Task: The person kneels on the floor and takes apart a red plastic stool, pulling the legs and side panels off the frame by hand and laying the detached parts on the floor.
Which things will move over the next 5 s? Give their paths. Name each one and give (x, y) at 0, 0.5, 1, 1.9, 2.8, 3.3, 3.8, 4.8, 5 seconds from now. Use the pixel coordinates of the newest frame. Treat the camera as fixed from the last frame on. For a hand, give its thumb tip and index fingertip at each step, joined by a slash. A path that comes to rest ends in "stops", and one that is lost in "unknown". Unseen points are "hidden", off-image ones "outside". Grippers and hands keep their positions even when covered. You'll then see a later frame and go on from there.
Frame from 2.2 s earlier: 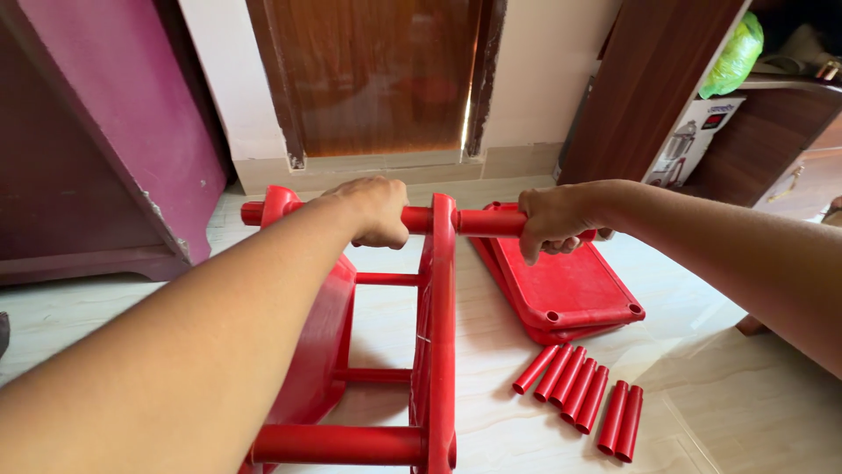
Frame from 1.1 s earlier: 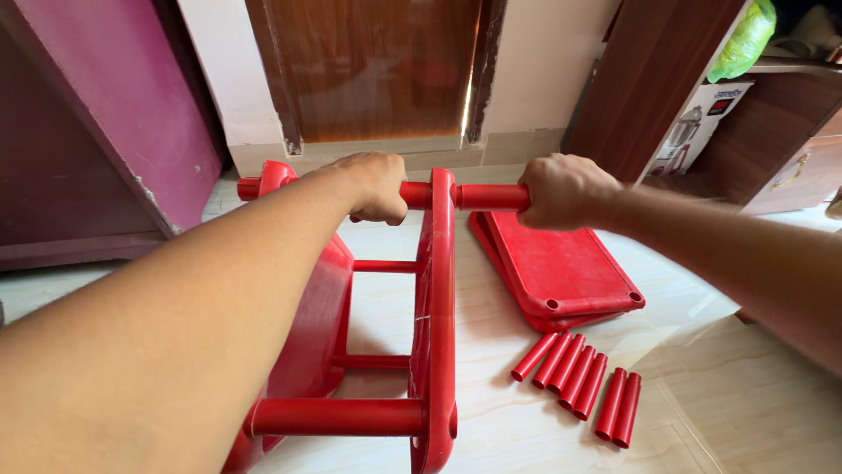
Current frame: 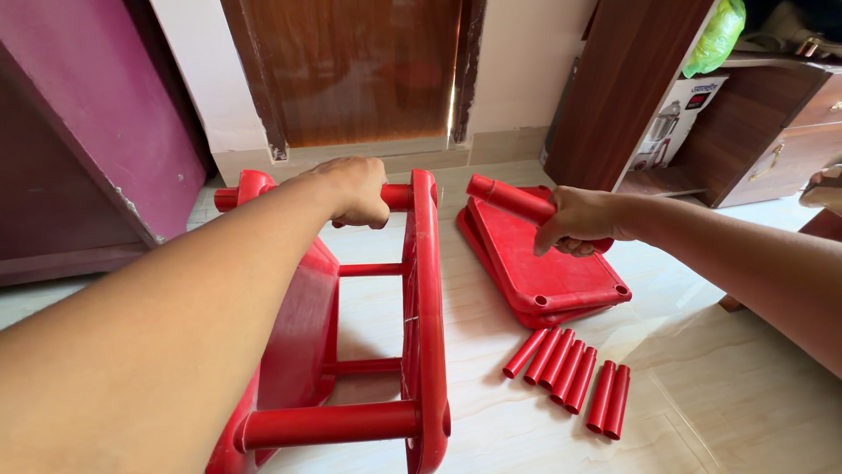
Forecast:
red plastic stool frame: (358, 319) (353, 315) (358, 304) (359, 291) (362, 320) (373, 315) (357, 318) (359, 329) (364, 327)
red plastic leg tube: (537, 212) (600, 261) (591, 354) (567, 361) (551, 340) stops
left hand: (374, 223)/(360, 218) (371, 219)/(365, 213) (375, 219)/(368, 213) (376, 220)/(375, 205) (373, 224)/(376, 217) (373, 227)/(373, 216) (391, 227)/(380, 209) (422, 215)/(382, 226) (429, 219)/(390, 221)
right hand: (541, 253)/(552, 237) (591, 275)/(584, 281) (596, 385)/(597, 375) (563, 391)/(572, 403) (561, 364)/(559, 362) (435, 219)/(442, 191) (410, 227)/(408, 185) (424, 224)/(449, 235) (427, 237)/(443, 228)

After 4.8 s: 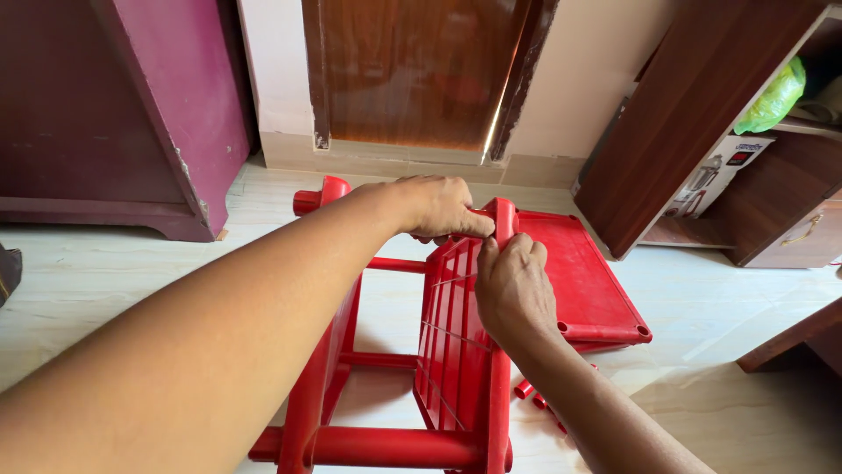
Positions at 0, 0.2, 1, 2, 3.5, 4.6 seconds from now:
red plastic stool frame: (401, 336) (405, 335) (413, 319) stops
left hand: (490, 232)/(443, 235) (496, 238)/(450, 231) (459, 253)/(451, 229) (433, 236)/(435, 225) (460, 281)/(443, 263) (455, 257)/(445, 239)
right hand: (487, 241)/(507, 257) (487, 255)/(502, 248) (485, 252)/(481, 220) (480, 269)/(486, 257) (502, 277)/(483, 239) (490, 250)/(479, 215)

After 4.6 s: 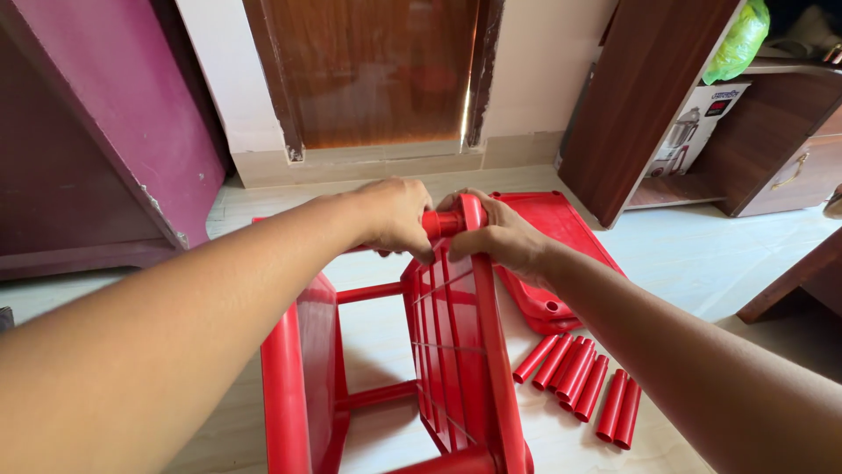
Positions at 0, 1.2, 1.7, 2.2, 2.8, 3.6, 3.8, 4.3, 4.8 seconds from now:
red plastic stool frame: (388, 342) (366, 287) (371, 298) (371, 297) (373, 301) (375, 302) (376, 304) (376, 301) (368, 323)
left hand: (422, 263)/(409, 246) (412, 393)/(406, 366) (406, 323)/(399, 303) (406, 297)/(406, 285) (407, 303)/(407, 289) (409, 302)/(409, 288) (404, 299)/(406, 286) (405, 299)/(407, 282) (383, 233)/(389, 204)
right hand: (455, 252)/(442, 215) (439, 269)/(467, 251) (439, 263)/(448, 282) (439, 310)/(454, 295) (454, 312)/(462, 290) (448, 314)/(459, 284) (460, 312)/(461, 286) (452, 320)/(458, 282) (438, 334)/(446, 315)

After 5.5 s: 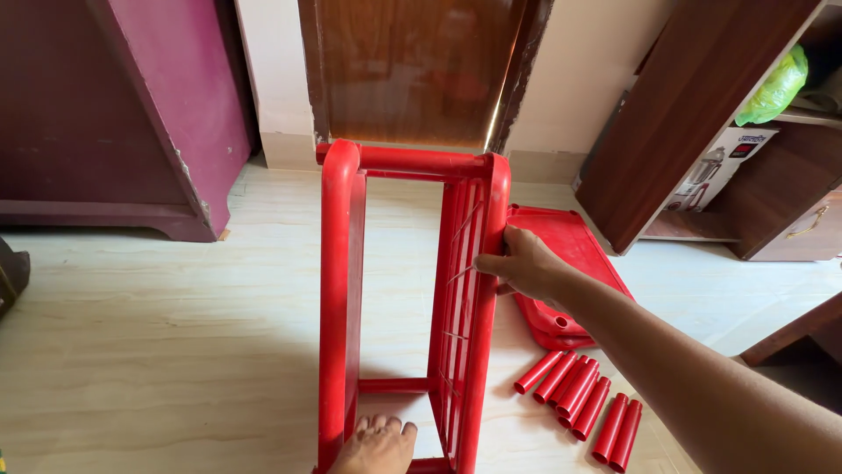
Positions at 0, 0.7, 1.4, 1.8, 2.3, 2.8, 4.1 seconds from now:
red plastic stool frame: (408, 309) (404, 289) (399, 275) (393, 275) (386, 306) (400, 327) (398, 322)
left hand: (397, 459)/(397, 430) (385, 463)/(399, 418) (392, 413)/(395, 406) (392, 400)/(394, 389) (403, 389)/(395, 370) (406, 304)/(394, 288) (438, 247)/(441, 232)
right hand: (477, 259)/(482, 253) (459, 352)/(467, 320) (444, 327)/(452, 326) (442, 363)/(450, 369) (458, 367)/(458, 334) (521, 337)/(519, 338) (482, 274)/(484, 249)

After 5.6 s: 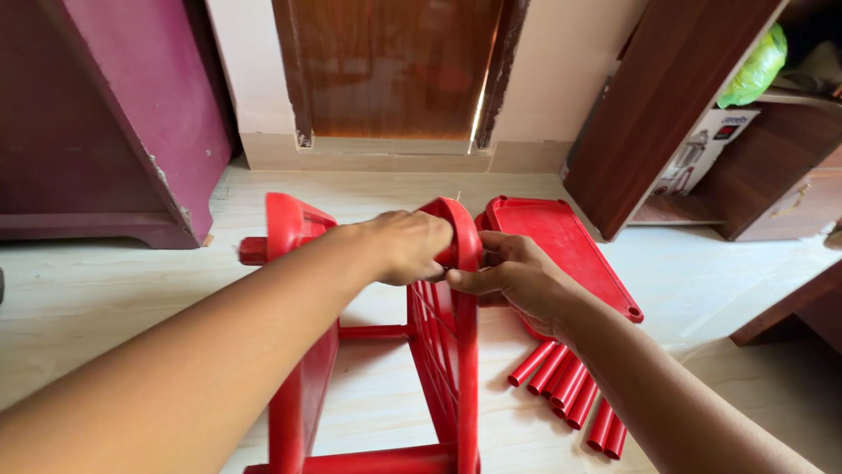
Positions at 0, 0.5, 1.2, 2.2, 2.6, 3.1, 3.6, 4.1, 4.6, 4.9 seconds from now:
red plastic stool frame: (379, 336) (386, 339) (385, 338) (367, 306) (369, 313) (355, 281) (363, 252) (353, 247) (356, 256) (360, 260)
left hand: (439, 277)/(429, 255) (444, 277)/(431, 245) (434, 272)/(420, 258) (420, 227)/(423, 182) (433, 239)/(419, 202) (410, 194)/(415, 138) (420, 343)/(397, 321) (439, 310)/(400, 290) (450, 315)/(406, 298) (432, 327)/(400, 304)
right hand: (451, 276)/(447, 255) (472, 273)/(461, 248) (466, 279)/(460, 253) (441, 296)/(450, 299) (437, 305)/(443, 306) (428, 252)/(434, 259) (428, 213)/(436, 236) (442, 243)/(439, 275) (439, 263)/(443, 273) (437, 288)/(440, 232)

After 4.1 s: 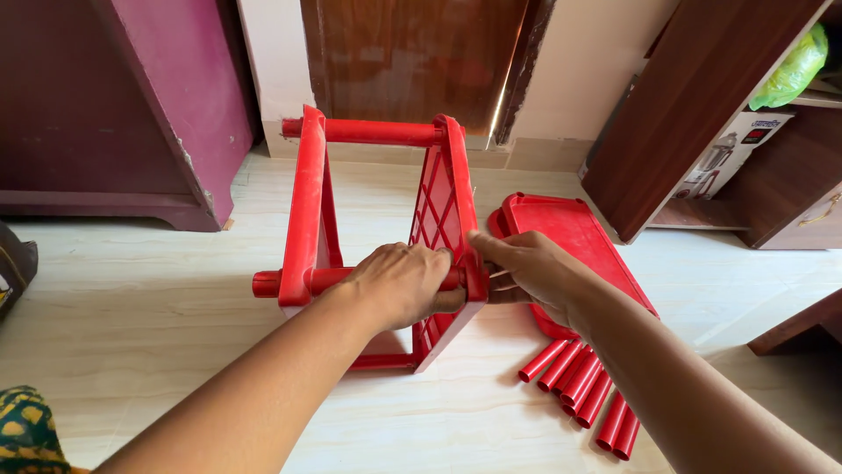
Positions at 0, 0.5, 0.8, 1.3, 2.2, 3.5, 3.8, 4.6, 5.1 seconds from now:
red plastic stool frame: (384, 237) (386, 246) (390, 250) (388, 255) (395, 271) (404, 282) (424, 276) (416, 292) (407, 296)
left hand: (466, 303)/(427, 282) (476, 309)/(433, 290) (458, 319)/(427, 296) (474, 305)/(435, 274) (436, 289)/(432, 257) (379, 296)/(370, 283) (431, 279)/(390, 260) (407, 194)/(389, 175) (408, 244)/(398, 223)
right hand: (472, 238)/(466, 269) (467, 257)/(470, 267) (465, 282)/(469, 227) (459, 304)/(475, 265) (482, 294)/(489, 274) (492, 212)/(485, 225) (483, 208)/(496, 227) (495, 232)/(512, 249) (486, 302)/(502, 306)

